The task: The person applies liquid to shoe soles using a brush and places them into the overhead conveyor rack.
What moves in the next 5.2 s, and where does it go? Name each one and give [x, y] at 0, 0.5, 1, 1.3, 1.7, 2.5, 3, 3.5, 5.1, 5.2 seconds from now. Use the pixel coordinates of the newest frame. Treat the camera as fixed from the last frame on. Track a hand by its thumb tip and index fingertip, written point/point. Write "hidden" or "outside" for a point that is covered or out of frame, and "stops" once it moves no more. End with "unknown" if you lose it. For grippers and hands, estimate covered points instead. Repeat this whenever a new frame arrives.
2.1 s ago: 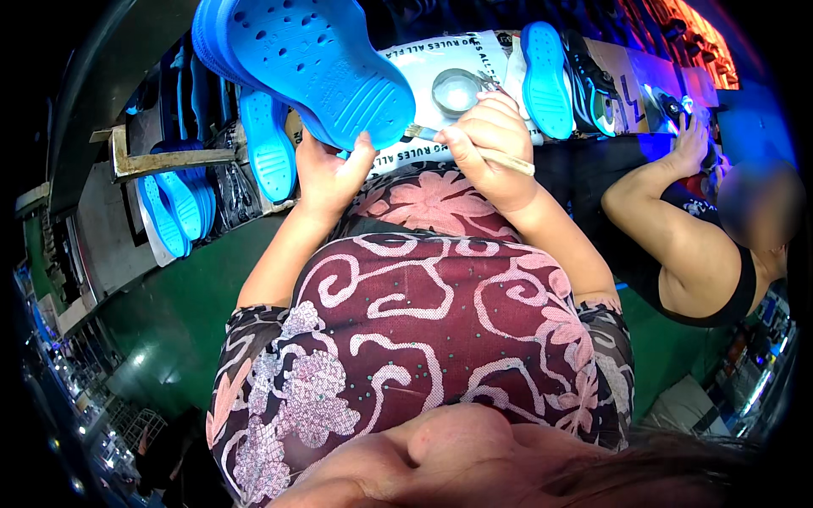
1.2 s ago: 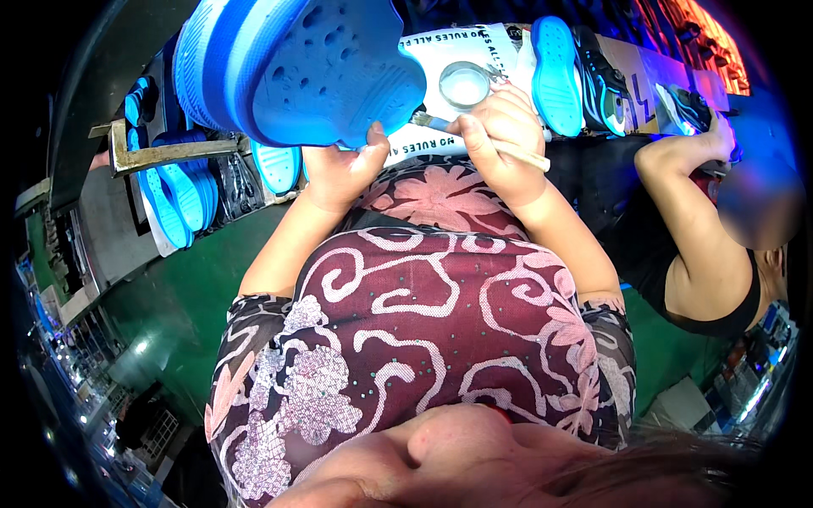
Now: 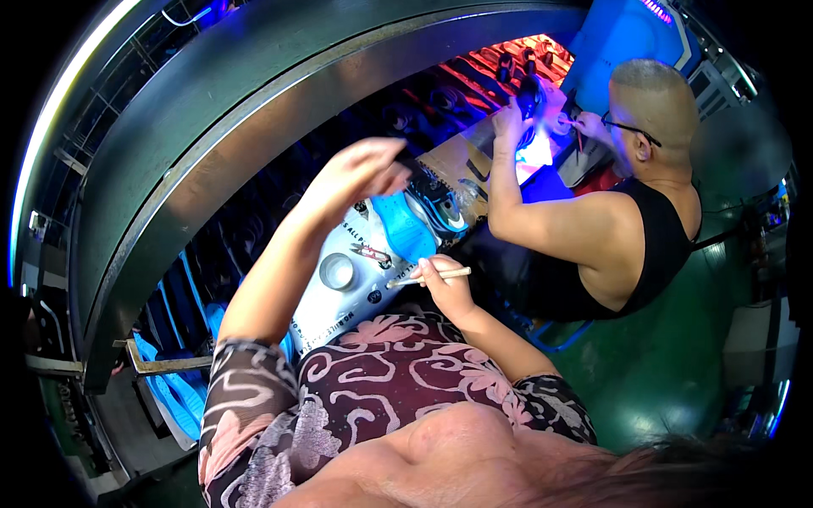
wooden-handled brush: [429, 277] [405, 277] [388, 259] [373, 266] [393, 254] [361, 312] [360, 311] [361, 317] [401, 278] [397, 278]
stacked blue shoe soles: hidden [275, 327] [279, 324] [281, 323] [260, 314] [249, 290] [250, 294] [240, 309] outside hidden
left hand: [378, 159]/[392, 146] [268, 358]/[258, 344] [278, 358]/[270, 355] [277, 357]/[266, 353] [272, 347]/[273, 332] [306, 322]/[286, 306] [307, 325]/[287, 312] [306, 323]/[294, 314] [349, 16]/[369, 31] [309, 120]/[326, 115]
right hand: [421, 263]/[417, 277] [395, 268]/[392, 282] [374, 252]/[380, 260] [359, 267]/[368, 267] [381, 246]/[379, 255] [345, 305]/[351, 311] [342, 304]/[351, 310] [340, 312]/[351, 315] [388, 264]/[385, 277] [387, 262]/[382, 276]

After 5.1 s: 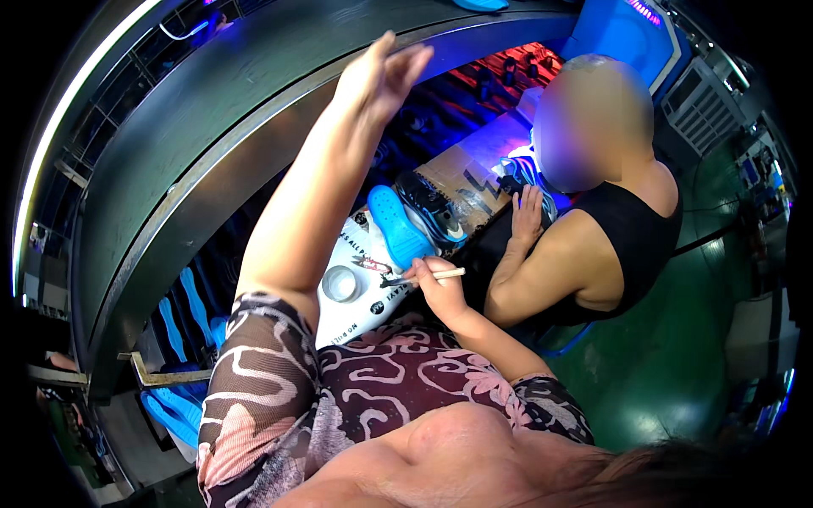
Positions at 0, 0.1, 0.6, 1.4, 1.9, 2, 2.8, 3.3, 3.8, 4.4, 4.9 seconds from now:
wooden-handled brush: [426, 277] [422, 277] [377, 287] [386, 293] [369, 306] [364, 310] [363, 307] [361, 316] [360, 316] [405, 295] [425, 296]
stacked blue shoe soles: [220, 329] [226, 339] [240, 361] [226, 346] [257, 284] [259, 285] [260, 289] [257, 293] [262, 300] [241, 268] outside
left hand: [380, 39]/[398, 51] [347, 130]/[361, 126] [240, 380]/[230, 376] [250, 367]/[252, 356] [306, 319]/[293, 305] [309, 320]/[295, 305] [308, 328]/[296, 313] [310, 328]/[301, 316] [310, 328]/[300, 320] [275, 331]/[264, 288] [404, 29]/[427, 37]
right hand: [414, 263]/[410, 276] [413, 262]/[408, 275] [367, 275]/[367, 290] [375, 283]/[370, 298] [355, 293]/[359, 304] [348, 299]/[355, 309] [344, 300]/[354, 308] [341, 312]/[353, 317] [340, 311]/[351, 318] [392, 281]/[392, 296] [418, 280]/[413, 294]

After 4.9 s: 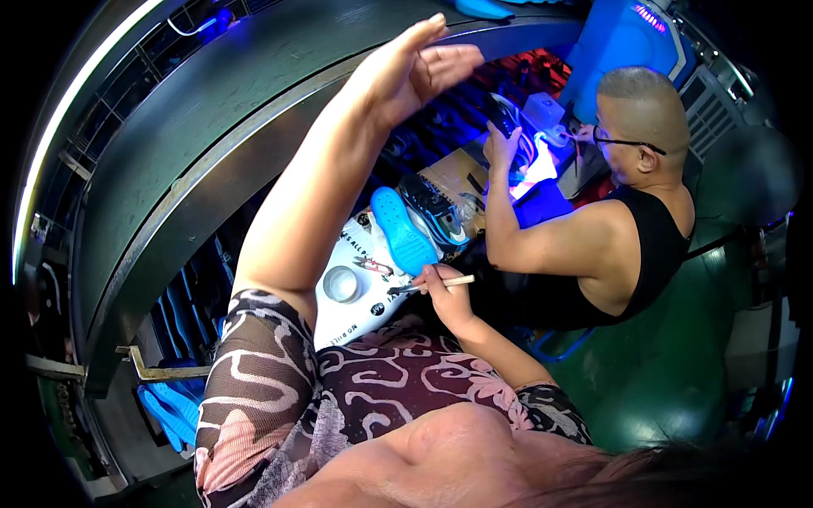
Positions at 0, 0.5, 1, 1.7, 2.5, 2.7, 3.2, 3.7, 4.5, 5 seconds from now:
wooden-handled brush: [432, 284] [412, 288] [407, 267] [387, 265] [381, 294] [369, 309] [371, 308] [367, 314] [368, 307] [386, 308]
stacked blue shoe soles: [264, 317] [264, 317] [277, 320] [256, 300] [249, 288] [253, 287] [261, 288] [262, 291] [260, 299] [294, 301]
left hand: [432, 28]/[447, 39] [269, 351]/[258, 337] [277, 364]/[270, 354] [290, 361]/[292, 349] [304, 321]/[283, 302] [309, 319]/[290, 302] [314, 322]/[295, 305] [314, 323]/[297, 308] [314, 324]/[303, 309] [313, 316]/[306, 297]
right hand: [426, 268]/[419, 284] [402, 275]/[395, 290] [394, 255]/[393, 267] [368, 264]/[374, 268] [372, 277]/[369, 293] [352, 299]/[357, 308] [352, 297]/[361, 306] [347, 310]/[360, 310] [346, 304]/[359, 310] [362, 300]/[372, 306]

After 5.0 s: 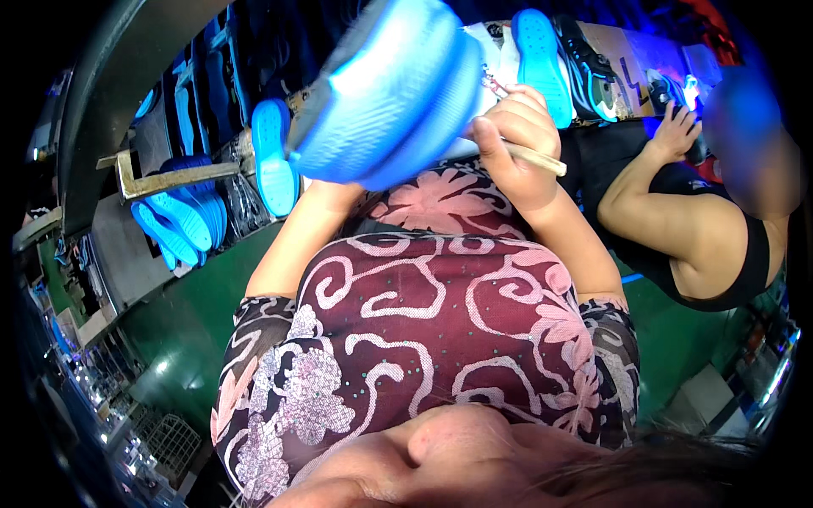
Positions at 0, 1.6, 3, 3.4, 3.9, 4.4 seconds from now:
wooden-handled brush: [502, 146] [487, 116] [444, 129] [441, 124] [437, 133] [443, 130]
stacked blue shoe soles: [274, 157] [260, 159] [287, 74] [283, 76] [279, 82] [316, 97]
left hand: [383, 119]/[382, 90] [260, 198]/[245, 189] [338, 140]/[321, 119] [338, 141]/[321, 120] [341, 142]/[326, 122] [345, 136]/[334, 111]
right hand: [473, 120]/[481, 134] [482, 96]/[465, 114] [420, 107]/[427, 125] [413, 104]/[423, 120] [410, 116]/[420, 131] [411, 109]/[420, 127]

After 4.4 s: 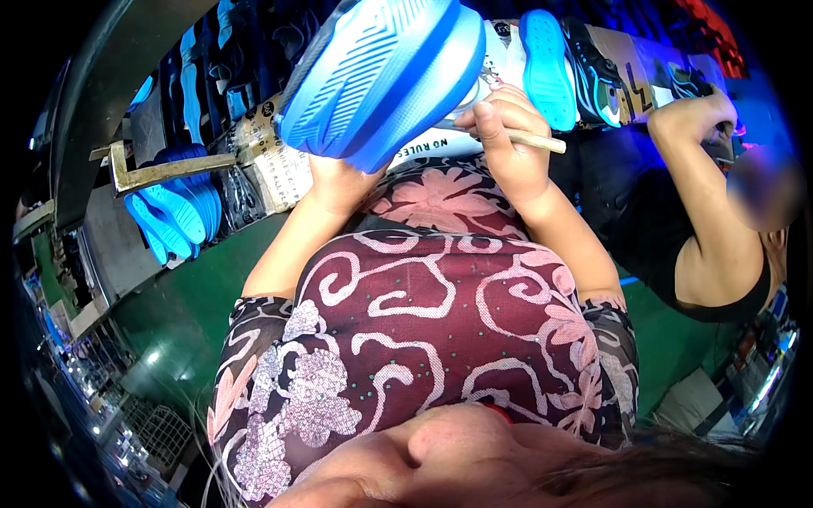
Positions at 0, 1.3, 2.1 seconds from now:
wooden-handled brush: [495, 133] [537, 144] [429, 94]
right hand: [468, 108]/[471, 126] [530, 121]/[515, 135] [422, 65]/[419, 91]

